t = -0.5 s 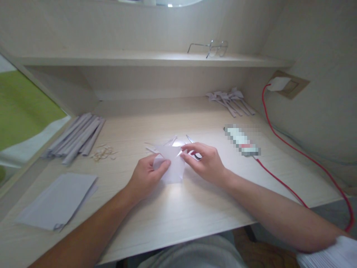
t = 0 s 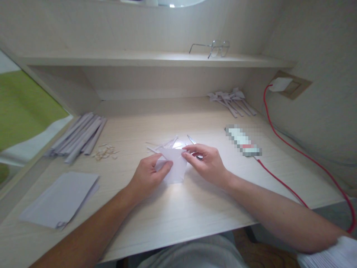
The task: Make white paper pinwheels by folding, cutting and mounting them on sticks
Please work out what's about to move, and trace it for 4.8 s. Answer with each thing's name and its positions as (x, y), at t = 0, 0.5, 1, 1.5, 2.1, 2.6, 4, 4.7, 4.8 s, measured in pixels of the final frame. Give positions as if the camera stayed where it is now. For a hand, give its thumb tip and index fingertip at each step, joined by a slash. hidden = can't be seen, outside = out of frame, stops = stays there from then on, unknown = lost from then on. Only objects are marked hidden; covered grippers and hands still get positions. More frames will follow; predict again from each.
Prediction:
white paper square with diagonal cuts: (171, 165) (170, 166) (170, 168) (170, 167) (170, 168) (166, 164) (177, 172) (171, 166) (172, 170)
left hand: (172, 163)/(173, 166) (173, 162)/(172, 162) (174, 161)/(174, 160) (172, 160)/(171, 161) (173, 161)/(173, 162) (166, 154)/(164, 156) (172, 163)/(171, 161) (166, 152)/(164, 157) (168, 155)/(166, 159)
right hand: (184, 154)/(182, 150) (184, 155)/(181, 155) (184, 160)/(180, 158) (185, 156)/(184, 155) (185, 158)/(183, 159) (186, 157)/(186, 161) (186, 152)/(186, 154) (184, 154)/(185, 157) (183, 158)/(185, 162)

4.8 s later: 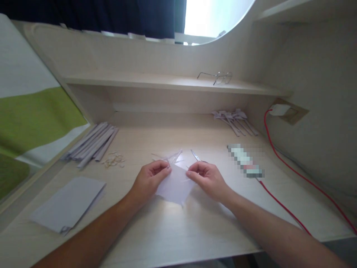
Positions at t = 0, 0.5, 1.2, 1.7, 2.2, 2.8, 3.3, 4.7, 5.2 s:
white paper square with diagonal cuts: (176, 184) (179, 167) (178, 182) (175, 190) (174, 201) (178, 206) (177, 204) (170, 198) (171, 201)
left hand: (174, 169)/(171, 172) (170, 167)/(169, 171) (172, 171)/(169, 179) (175, 176)/(176, 173) (177, 180)/(180, 183) (180, 183)/(179, 186) (178, 183)/(180, 185) (172, 179)/(175, 181) (176, 180)/(175, 181)
right hand: (186, 173)/(188, 177) (192, 161)/(193, 165) (189, 168)/(190, 169) (184, 174)/(186, 178) (181, 182)/(183, 185) (184, 182)/(184, 185) (182, 180)/(183, 183) (189, 177)/(187, 171) (189, 178)/(186, 177)

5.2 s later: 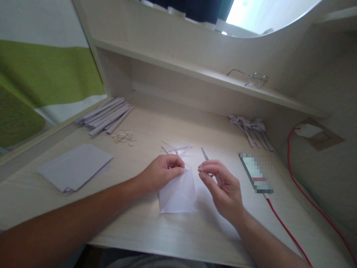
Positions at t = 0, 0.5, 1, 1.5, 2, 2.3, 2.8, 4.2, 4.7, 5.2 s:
white paper square with diagonal cuts: (177, 191) (178, 194) (179, 198) (180, 200) (180, 201) (180, 202) (181, 203) (183, 193) (179, 195) (178, 197)
small wooden pin: (199, 172) (193, 172) (192, 177) (193, 177) (191, 180) hidden hidden (196, 172) (195, 175) (194, 175)
left hand: (186, 172)/(184, 173) (187, 172)/(185, 174) (188, 176)/(188, 180) (189, 178)/(189, 181) (187, 180)/(190, 185) (187, 179)/(188, 183) (190, 181)/(190, 185) (189, 175)/(186, 177) stops
right hand: (201, 174)/(198, 172) (195, 175)/(192, 176) (193, 179)/(192, 180) (192, 179)/(192, 181) (191, 182)/(191, 184) (190, 181)/(191, 185) (191, 182)/(191, 184) (197, 172)/(195, 171) (198, 175)/(196, 174) (197, 176)/(195, 175)

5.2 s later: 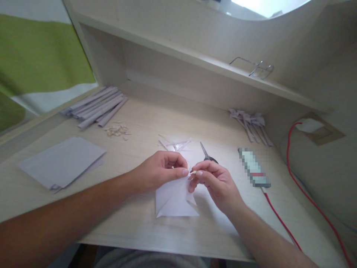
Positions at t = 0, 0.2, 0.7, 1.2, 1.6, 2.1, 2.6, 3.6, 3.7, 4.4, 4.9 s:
white paper square with diagonal cuts: (175, 195) (173, 195) (172, 197) (176, 193) (182, 176) (182, 174) (184, 179) (182, 173) (183, 174) (184, 178) (182, 181)
small wooden pin: (193, 172) (193, 173) (191, 175) (195, 173) (201, 164) (201, 163) (196, 168) (192, 171) (193, 172) (190, 177) (186, 178)
left hand: (190, 173)/(186, 175) (190, 175)/(189, 176) (190, 173)/(187, 176) (186, 161)/(182, 151) (182, 156)/(176, 149) (183, 156)/(175, 148) (182, 163)/(184, 164) (182, 170)/(187, 171) (182, 170)/(187, 172) (184, 177)/(189, 174) (183, 177)/(187, 171)
right hand: (196, 172)/(194, 171) (195, 173)/(194, 173) (193, 176)/(191, 175) (195, 174)/(197, 172) (204, 164)/(205, 163) (204, 163)/(204, 161) (198, 169)/(198, 168) (198, 174)/(195, 172) (198, 174)/(195, 173) (197, 179)/(193, 180) (192, 180)/(189, 179)

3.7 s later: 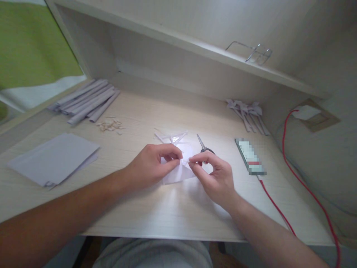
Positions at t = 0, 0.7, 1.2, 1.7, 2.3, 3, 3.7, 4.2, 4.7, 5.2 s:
white paper square with diagonal cuts: (178, 165) (180, 169) (178, 171) (176, 171) (174, 158) (172, 159) (175, 164) (175, 162) stops
small wooden pin: (189, 162) (186, 167) (182, 169) (183, 165) (185, 164) stops
left hand: (178, 161)/(183, 163) (180, 168)/(184, 164) (179, 168)/(182, 162) (180, 163)/(185, 165) (175, 155)/(180, 150) (171, 146)/(175, 147) (170, 160)/(172, 163) (172, 161)/(177, 162) (169, 147)/(172, 139) (168, 152)/(174, 152)
right hand: (194, 164)/(191, 163) (193, 169)/(189, 170) (188, 170)/(185, 170) (187, 168)/(186, 164) (187, 167)/(187, 165) (186, 166)/(187, 163) (188, 168)/(185, 166) stops

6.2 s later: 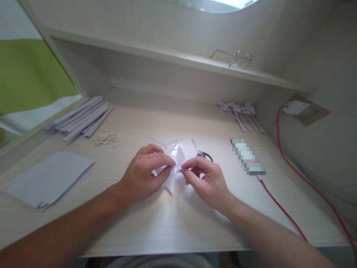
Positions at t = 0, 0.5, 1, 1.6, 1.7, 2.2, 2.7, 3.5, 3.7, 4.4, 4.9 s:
white paper square with diagonal cuts: (171, 169) (171, 169) (172, 171) (172, 172) (173, 172) (171, 174) (172, 172) (171, 183) (170, 183) (170, 187) (172, 178)
small wooden pin: (180, 169) (180, 169) (180, 170) (179, 169) (179, 169) (179, 170) (178, 171) (180, 174) (180, 174) (177, 178) (180, 171)
left hand: (170, 165)/(176, 168) (169, 165)/(174, 166) (169, 167)/(175, 166) (171, 169)/(177, 167) (171, 169)/(177, 167) (170, 167)/(177, 167) (171, 171)/(177, 171) (171, 172)/(178, 176) (170, 172)/(177, 177) (173, 173)/(176, 179) (169, 168)/(171, 171)
right hand: (185, 172)/(182, 170) (186, 172)/(182, 171) (186, 172)/(182, 170) (186, 172)/(182, 171) (186, 173)/(182, 171) (186, 172)/(181, 172) (186, 174)/(180, 173) (181, 175)/(182, 173) (182, 175)/(182, 173) (179, 179)/(180, 177) (180, 171)/(183, 170)

